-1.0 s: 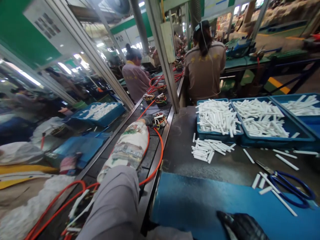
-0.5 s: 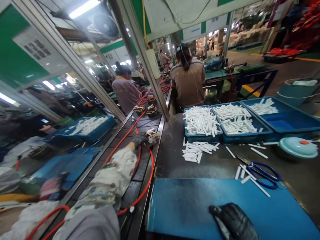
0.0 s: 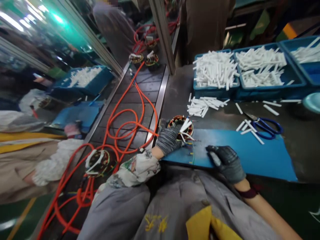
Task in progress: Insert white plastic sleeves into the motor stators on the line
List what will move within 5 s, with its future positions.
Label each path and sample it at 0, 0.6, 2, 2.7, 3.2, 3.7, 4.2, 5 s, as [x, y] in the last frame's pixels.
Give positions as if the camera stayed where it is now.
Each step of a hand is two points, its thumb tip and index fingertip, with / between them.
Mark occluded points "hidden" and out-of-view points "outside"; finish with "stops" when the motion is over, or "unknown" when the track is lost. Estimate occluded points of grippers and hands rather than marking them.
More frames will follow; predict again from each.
copper-wound motor stator with orange cable: [180, 130] [181, 130] [182, 139] stops
left hand: [188, 142]/[186, 126] [188, 130]/[184, 126] unknown
right hand: [212, 154]/[208, 149] [194, 133]/[197, 148] [193, 142]/[185, 132] [185, 140]/[183, 133] [201, 143]/[197, 139] [186, 144]/[181, 140] [184, 143]/[185, 144] [189, 158]/[184, 153]

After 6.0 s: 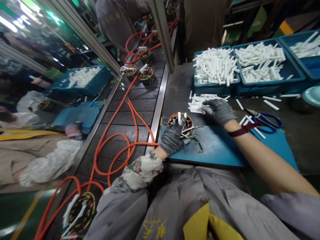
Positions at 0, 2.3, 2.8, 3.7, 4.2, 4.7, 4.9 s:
copper-wound motor stator with orange cable: [180, 126] [110, 126] [101, 130] stops
copper-wound motor stator with orange cable: [146, 75] [146, 75] [146, 75] [146, 75] [147, 84] [149, 94] [163, 120]
left hand: [189, 139]/[185, 118] [124, 128]/[115, 122] [155, 164]/[154, 147] [138, 118]/[136, 107] unknown
right hand: [201, 111]/[200, 109] [216, 141]/[212, 137] [216, 141]/[212, 137] [214, 150]/[204, 147] [208, 144]/[205, 142] stops

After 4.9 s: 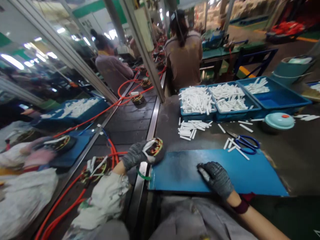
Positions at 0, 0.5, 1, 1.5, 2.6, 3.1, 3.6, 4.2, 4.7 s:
copper-wound motor stator with orange cable: [154, 149] [171, 164] [170, 164] [170, 165] [170, 166] [171, 167] [171, 167] [174, 165] [165, 160]
left hand: [159, 153]/[157, 145] [168, 158]/[171, 149] [168, 161]/[170, 161] [169, 163]/[170, 164] [173, 164]/[172, 155] [169, 166]/[176, 158] [172, 164]/[178, 156] [184, 166]/[183, 161] [158, 171]/[162, 159]
right hand: [201, 169]/[199, 167] [188, 160]/[181, 153] [171, 163]/[173, 164] [174, 163]/[178, 165] [180, 172]/[179, 166] [174, 164]/[169, 163] [172, 165]/[173, 164] [183, 164]/[185, 163] [171, 180]/[167, 175]

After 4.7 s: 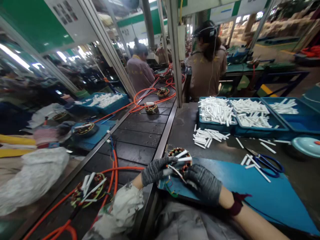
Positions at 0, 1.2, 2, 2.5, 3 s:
copper-wound motor stator with orange cable: [179, 162] [177, 154] [177, 150] stops
left hand: [171, 171]/[175, 161] [178, 163]/[181, 157] [175, 161]/[181, 154] [175, 162]/[180, 154] [175, 162]/[180, 157]
right hand: [184, 182]/[180, 177] [249, 161]/[238, 158] [199, 160]/[195, 158] [199, 161]/[195, 159] [190, 152]/[194, 169]

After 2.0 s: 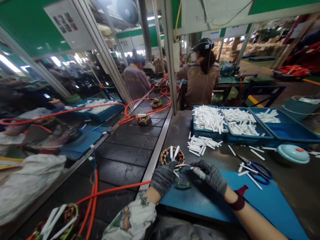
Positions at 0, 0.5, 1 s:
right hand: [194, 168]/[190, 167] [194, 170]/[190, 167] [185, 160]/[189, 179]

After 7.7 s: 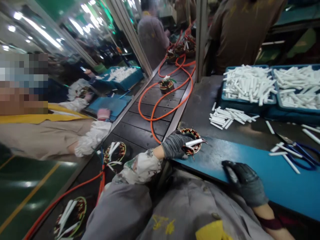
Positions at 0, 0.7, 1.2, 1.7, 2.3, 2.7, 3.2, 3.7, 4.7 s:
copper-wound motor stator with orange cable: hidden [197, 142] [196, 142] [199, 144] [198, 144] [198, 145] [200, 145] [200, 146] [200, 150]
right hand: [228, 169]/[224, 163] [210, 142]/[211, 142] [210, 139]/[211, 142] unknown

